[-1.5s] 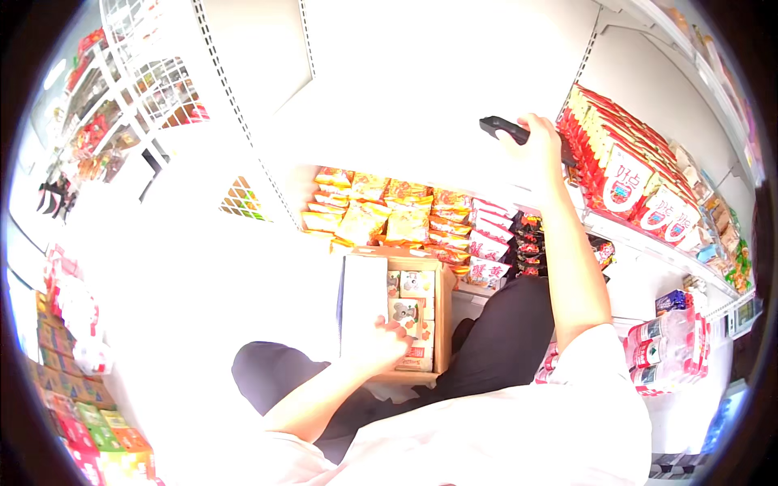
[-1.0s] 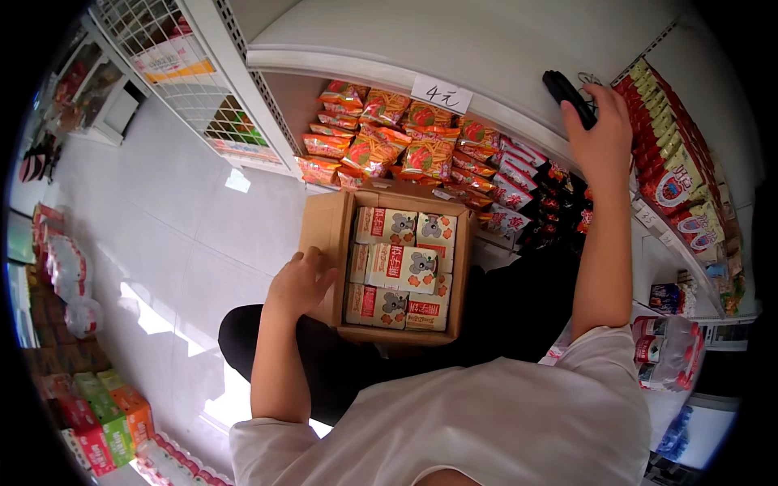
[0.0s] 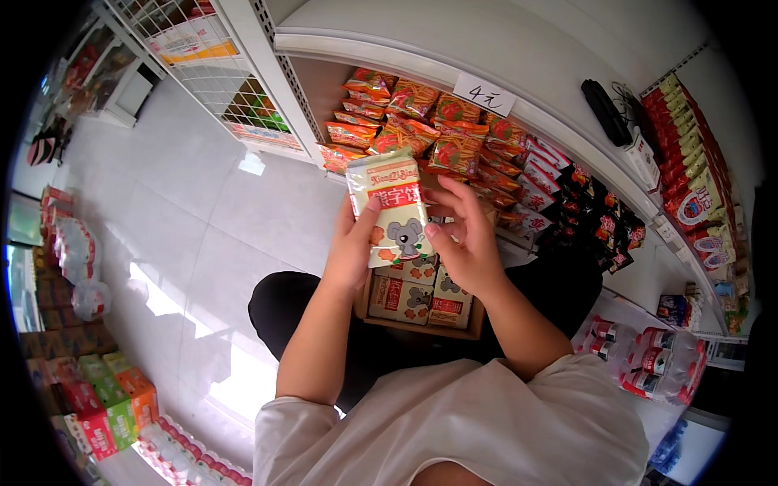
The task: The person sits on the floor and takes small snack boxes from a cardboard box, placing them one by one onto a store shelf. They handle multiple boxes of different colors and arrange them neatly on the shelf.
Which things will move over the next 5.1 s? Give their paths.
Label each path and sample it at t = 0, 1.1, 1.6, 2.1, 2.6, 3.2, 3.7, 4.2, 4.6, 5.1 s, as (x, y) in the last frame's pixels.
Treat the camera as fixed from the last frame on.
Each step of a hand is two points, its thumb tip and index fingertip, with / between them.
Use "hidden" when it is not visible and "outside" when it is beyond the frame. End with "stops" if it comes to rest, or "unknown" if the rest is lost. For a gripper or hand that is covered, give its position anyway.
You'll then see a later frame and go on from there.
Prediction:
cream koala biscuit pack: (390, 210) outside outside hidden hidden hidden hidden hidden hidden outside
cream koala biscuit pack: (414, 219) (414, 219) (414, 219) (414, 219) (414, 219) (424, 221) (424, 216) (448, 253) (449, 236) (463, 184)
left hand: (377, 196)/(380, 183) (347, 13)/outside (343, 8)/outside (377, 151)/(376, 124) (439, 246)/(431, 220) (435, 209)/(419, 188) (425, 220)/(418, 202) (427, 257)/(429, 240) (421, 230)/(411, 215) (450, 120)/(447, 111)
right hand: (424, 228)/(438, 182) outside outside (426, 26)/(427, 4) (465, 274)/(468, 261) (482, 275)/(482, 263) (481, 255)/(481, 244) (469, 262)/(484, 217) (485, 242)/(498, 199) (471, 212)/(457, 171)

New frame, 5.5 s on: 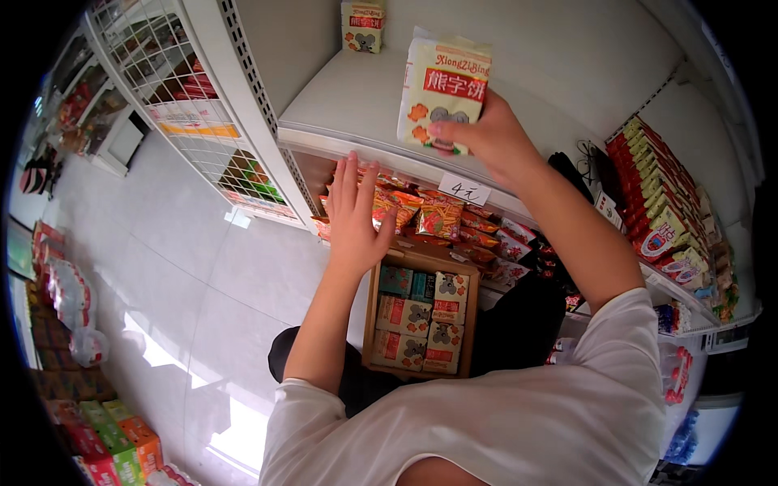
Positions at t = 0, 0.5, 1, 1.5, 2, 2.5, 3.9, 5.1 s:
cream koala biscuit pack: (445, 95) (375, 43) (351, 33) (352, 34) (354, 61) stops
cream koala biscuit pack: (450, 298) (450, 298) (450, 298) (450, 298) (450, 298) (450, 298) (440, 290) (412, 265)
left hand: (388, 209)/(376, 164) (380, 206)/(373, 153) (371, 201)/(368, 151) (372, 213)/(373, 163) (382, 225)/(383, 202) (436, 284)/(432, 278) (433, 277)/(434, 257) (378, 236)/(385, 223)
right hand: (432, 128)/(433, 99) (364, 64)/(380, 46) (345, 52)/(373, 31) (350, 65)/(384, 51) (422, 220)/(420, 205) (439, 245)/(443, 244) (451, 273)/(441, 260) (414, 294)/(401, 261)

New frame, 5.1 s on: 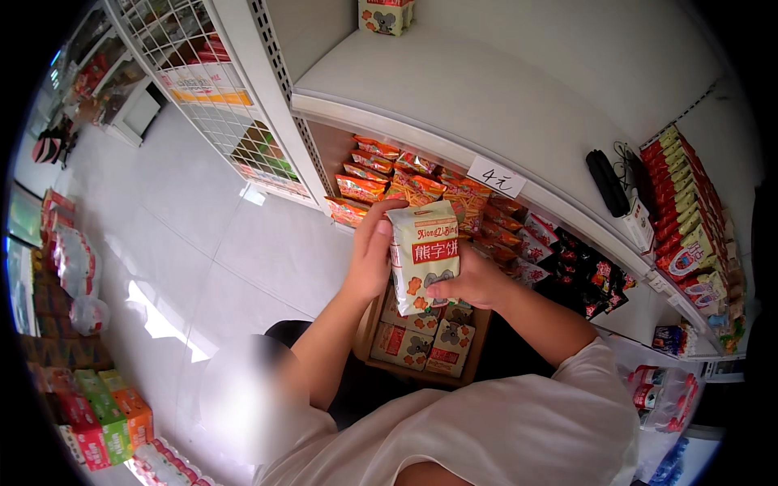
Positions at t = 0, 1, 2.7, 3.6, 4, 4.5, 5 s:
cream koala biscuit pack: (425, 256) (349, 14) hidden (364, 38) stops
cream koala biscuit pack: (410, 318) (410, 318) (421, 314) (438, 259) (396, 55) (343, 26) (340, 26)
left hand: (389, 218)/(399, 204) (359, 209)/(358, 206) (440, 282)/(442, 278) (421, 235)/(431, 219) (361, 210)/(371, 215) (355, 208)/(359, 212) (353, 206)/(355, 213)
right hand: (427, 291)/(415, 250) (338, 41)/(371, 21) (436, 321)/(448, 310) (436, 281)/(438, 246) (382, 81)/(402, 52) (334, 47)/(363, 20) (341, 49)/(363, 39)

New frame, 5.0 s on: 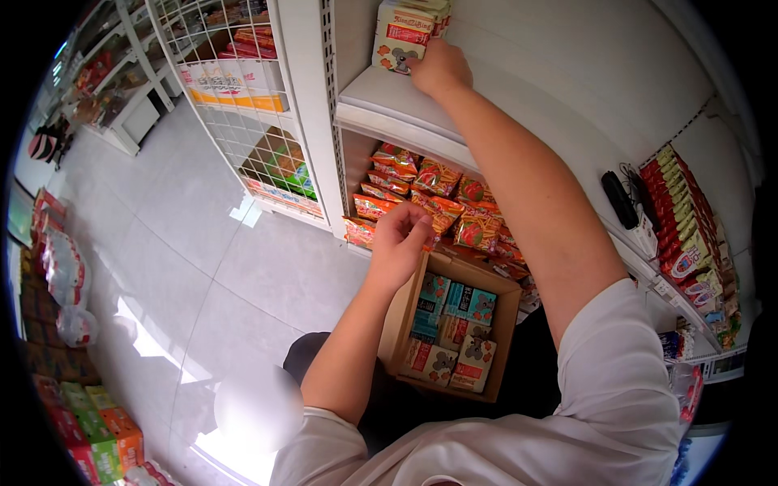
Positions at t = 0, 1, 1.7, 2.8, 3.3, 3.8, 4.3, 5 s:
cream koala biscuit pack: (402, 40) hidden (421, 43) stops
cream koala biscuit pack: (429, 362) (429, 362) (435, 362) (465, 318) (462, 326) (445, 320) (465, 80) (402, 51)
left hand: (426, 217)/(428, 224) (477, 251)/(469, 261) (486, 362)/(482, 349) (486, 324)/(494, 299) (481, 281)/(473, 278) (448, 261)/(440, 264) (395, 225)/(401, 228) (422, 226)/(425, 231)
right hand: (409, 62)/(428, 56) (642, 359)/(615, 380) (694, 386)/(671, 409) (662, 370)/(641, 398) (486, 325)/(471, 305) (463, 338)/(446, 322) (457, 90)/(461, 68) (400, 83)/(423, 65)

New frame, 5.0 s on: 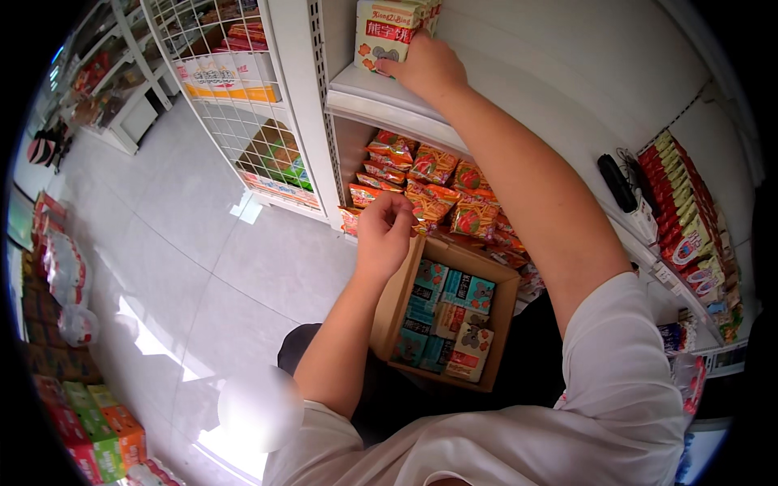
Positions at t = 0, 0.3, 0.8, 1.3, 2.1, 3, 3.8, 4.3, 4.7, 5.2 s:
cream koala biscuit pack: (385, 38) (395, 37) hidden hidden hidden hidden (392, 17) (392, 17) (392, 17) hidden
cream koala biscuit pack: (469, 354) (469, 354) (469, 354) (473, 347) (477, 304) (466, 264) (417, 53) (372, 53) (376, 56) hidden
left hand: (407, 205)/(410, 210) (414, 211)/(416, 215) (468, 266)/(462, 267) (489, 330)/(474, 319) (496, 282)/(495, 273) (484, 257)/(464, 249) (390, 216)/(393, 216) (402, 226)/(403, 230) (413, 232)/(415, 236) (463, 267)/(463, 264)
right hand: (383, 67)/(406, 50) (391, 72)/(417, 63) (482, 224)/(487, 222) (507, 240)/(510, 240) (506, 289)/(495, 276) (476, 276)/(469, 259) (415, 72)/(431, 45) (364, 76)/(394, 58) (389, 92)/(408, 94) (490, 254)/(498, 253)

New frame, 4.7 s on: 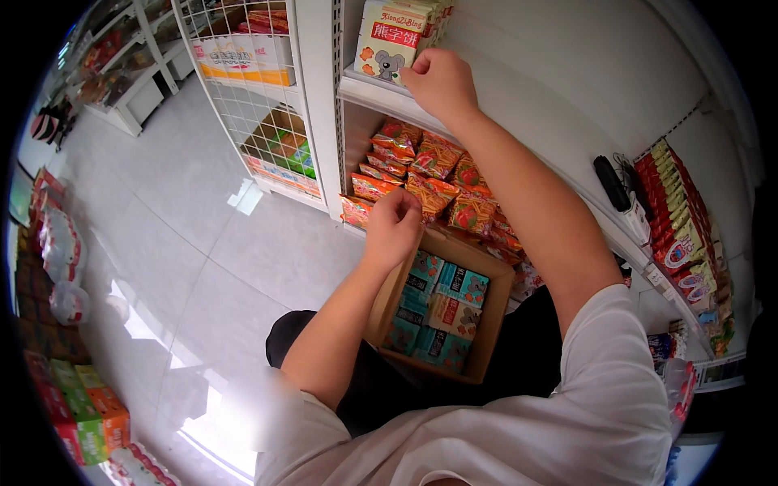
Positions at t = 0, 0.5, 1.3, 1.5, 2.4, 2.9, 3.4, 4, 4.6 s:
cream koala biscuit pack: (453, 316) (453, 316) (453, 316) (460, 314) (445, 272) (472, 237) (534, 68) (511, 44) (508, 46)
left hand: (415, 207)/(417, 211) (461, 247)/(461, 244) (474, 291)/(463, 289) (486, 291)/(478, 288) (464, 245)/(455, 230) (444, 197)/(450, 188) (451, 203)/(452, 192) (451, 204)/(453, 202) (453, 222)/(456, 219)
right hand: (402, 74)/(419, 78) (488, 233)/(496, 232) (500, 252)/(502, 244) (502, 251)/(504, 244) (486, 269)/(469, 271) (512, 253)/(492, 227) (537, 80)/(539, 69) (504, 54)/(515, 53) (507, 71)/(519, 71)

